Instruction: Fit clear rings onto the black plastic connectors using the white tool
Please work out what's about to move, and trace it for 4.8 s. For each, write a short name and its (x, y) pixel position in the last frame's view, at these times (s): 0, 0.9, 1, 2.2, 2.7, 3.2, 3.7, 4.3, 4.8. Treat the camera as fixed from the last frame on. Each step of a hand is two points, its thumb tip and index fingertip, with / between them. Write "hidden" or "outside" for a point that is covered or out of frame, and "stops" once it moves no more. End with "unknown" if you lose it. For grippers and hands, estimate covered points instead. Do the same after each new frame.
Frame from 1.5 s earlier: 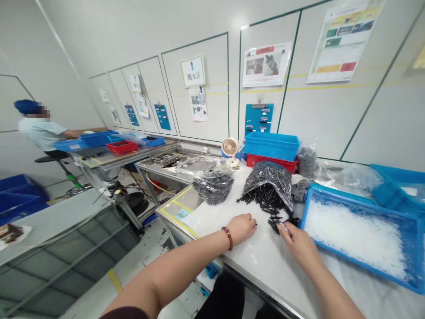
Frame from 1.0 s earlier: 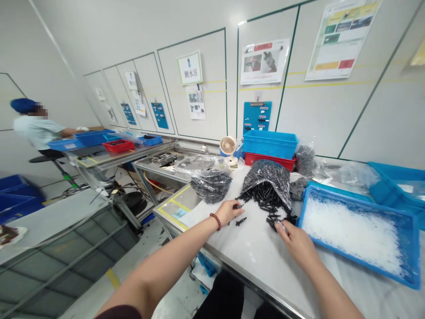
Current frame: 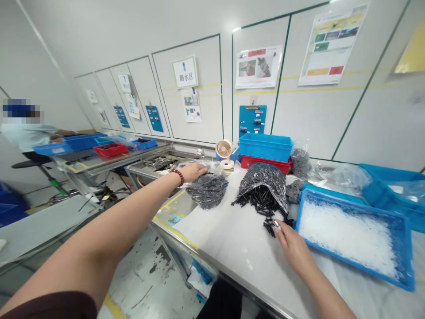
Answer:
white and metal hand tool: (277, 225) (281, 221) (281, 221) (275, 233) (274, 234) (273, 239) stops
bunch of black plastic connectors: hidden (275, 225) (274, 224) (260, 218) (260, 222) (260, 227) (262, 232) (259, 226) (259, 226)
left hand: (207, 170)/(203, 174) (271, 226)/(275, 227) (268, 226)/(273, 224) (266, 221)/(265, 222) (265, 226)/(263, 230) (263, 233)/(262, 232) (262, 236)/(263, 236) (266, 232)/(263, 235) (265, 231)/(263, 236)
right hand: (276, 228)/(271, 220) (281, 225)/(276, 218) (281, 225)/(275, 217) (277, 235)/(276, 242) (276, 237)/(275, 244) (276, 243)/(274, 248) (276, 246)/(274, 251) (274, 242)/(268, 244) (275, 243)/(274, 251)

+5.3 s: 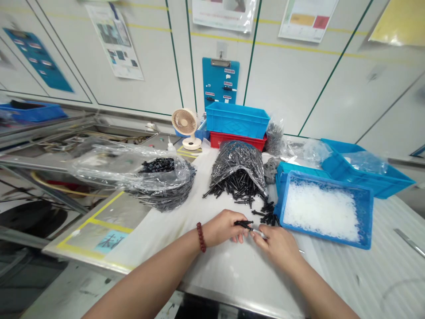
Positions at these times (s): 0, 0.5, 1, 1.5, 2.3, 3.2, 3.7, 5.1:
white and metal hand tool: (260, 233) (262, 226) (256, 225) (253, 232) (254, 228) (257, 230) (261, 233) (265, 227)
bunch of black plastic connectors: (244, 224) (238, 222) (239, 216) (246, 222) (242, 220) (243, 222) (244, 223) (247, 217)
left hand: (250, 231)/(248, 233) (239, 220)/(248, 217) (241, 217)/(242, 220) (249, 228)/(248, 234) (249, 223)/(246, 230) (248, 224)/(247, 233) (251, 225)/(248, 235) (257, 222)/(251, 228)
right hand: (255, 232)/(260, 242) (262, 228)/(259, 234) (260, 228)/(255, 232) (257, 237)/(247, 238) (258, 233)/(250, 234) (258, 231)/(261, 243) (256, 231)/(263, 243) (258, 227)/(254, 227)

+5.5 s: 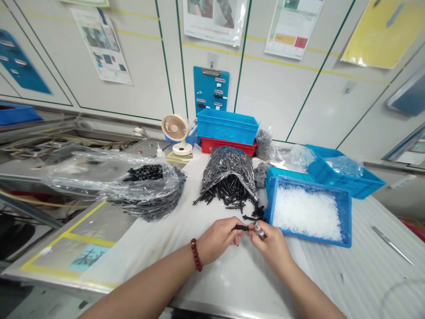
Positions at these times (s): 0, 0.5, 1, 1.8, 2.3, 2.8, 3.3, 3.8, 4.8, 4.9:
white and metal hand tool: (259, 230) (268, 232) (296, 226) (281, 213) (255, 229) (250, 235) (254, 239) (249, 234) (253, 240) (254, 237)
bunch of black plastic connectors: (242, 228) (239, 228) (237, 224) (232, 219) (236, 225) (239, 230) (239, 231) (234, 227) stops
left hand: (241, 229)/(243, 233) (243, 229)/(243, 234) (243, 227)/(241, 231) (240, 217)/(238, 220) (240, 225)/(241, 228) (241, 230)/(247, 232) (243, 235)/(247, 238) (238, 229)/(243, 234) (243, 234)/(246, 239) (244, 233)/(246, 237)
right hand: (253, 232)/(250, 234) (255, 239)/(253, 237) (280, 221)/(277, 225) (281, 219)/(275, 207) (261, 233)/(258, 238) (255, 237)/(254, 244) (251, 239)/(257, 248) (257, 242)/(244, 239) (252, 240)/(259, 251) (252, 238)/(259, 249)

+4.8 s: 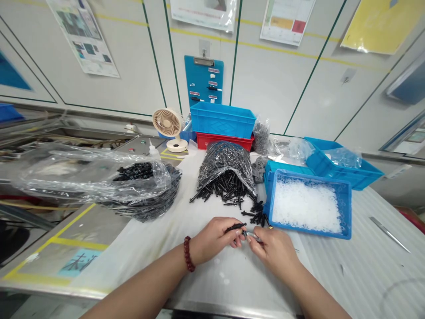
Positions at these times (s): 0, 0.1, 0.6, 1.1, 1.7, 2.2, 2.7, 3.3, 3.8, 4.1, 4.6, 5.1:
white and metal hand tool: (252, 236) (253, 233) (256, 228) (253, 223) (253, 221) (252, 223) (250, 227) (246, 235) (250, 239) (246, 233) (249, 234) (251, 236)
bunch of black plastic connectors: (236, 228) (235, 226) (233, 217) (226, 219) (230, 225) (231, 231) (232, 220) (233, 231) (235, 235) (233, 229) stops
left hand: (242, 231)/(245, 236) (242, 230)/(245, 234) (241, 219)/(241, 214) (239, 219)/(229, 225) (236, 219)/(241, 218) (236, 232)/(239, 236) (232, 222)/(236, 218) (235, 236)/(239, 233) (238, 241)/(240, 237) (235, 230)/(241, 232) (236, 233)/(240, 234) (238, 236)/(242, 237)
right hand: (251, 236)/(258, 246) (251, 234)/(258, 245) (259, 233)/(256, 237) (256, 229)/(248, 221) (257, 227)/(249, 222) (256, 228)/(249, 225) (255, 231)/(252, 238) (253, 239)/(251, 247) (247, 238)/(258, 250) (253, 237)/(243, 239) (250, 235)/(256, 248) (246, 235)/(258, 247)

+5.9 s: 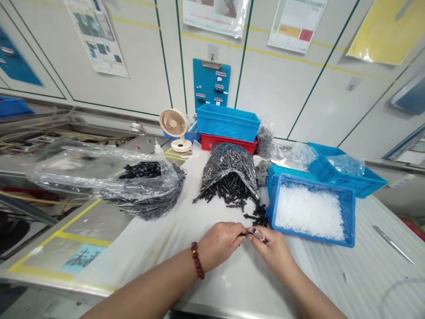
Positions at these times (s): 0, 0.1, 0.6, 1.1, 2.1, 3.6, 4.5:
white and metal hand tool: (258, 235) (258, 234) (255, 233) (259, 230) (261, 231) (256, 231) (300, 289)
bunch of black plastic connectors: (244, 234) (244, 235) (246, 235) (247, 234) (228, 240) (136, 167) hidden
left hand: (243, 236)/(243, 236) (244, 236)/(242, 238) (243, 241)/(246, 244) (245, 237)/(246, 240) (223, 236)/(233, 232) (129, 180)/(143, 170) unknown
right hand: (250, 235)/(246, 239) (251, 236)/(247, 239) (253, 234)/(252, 238) (255, 237)/(250, 234) (256, 232)/(255, 237) (254, 235)/(250, 234) (303, 301)/(295, 286)

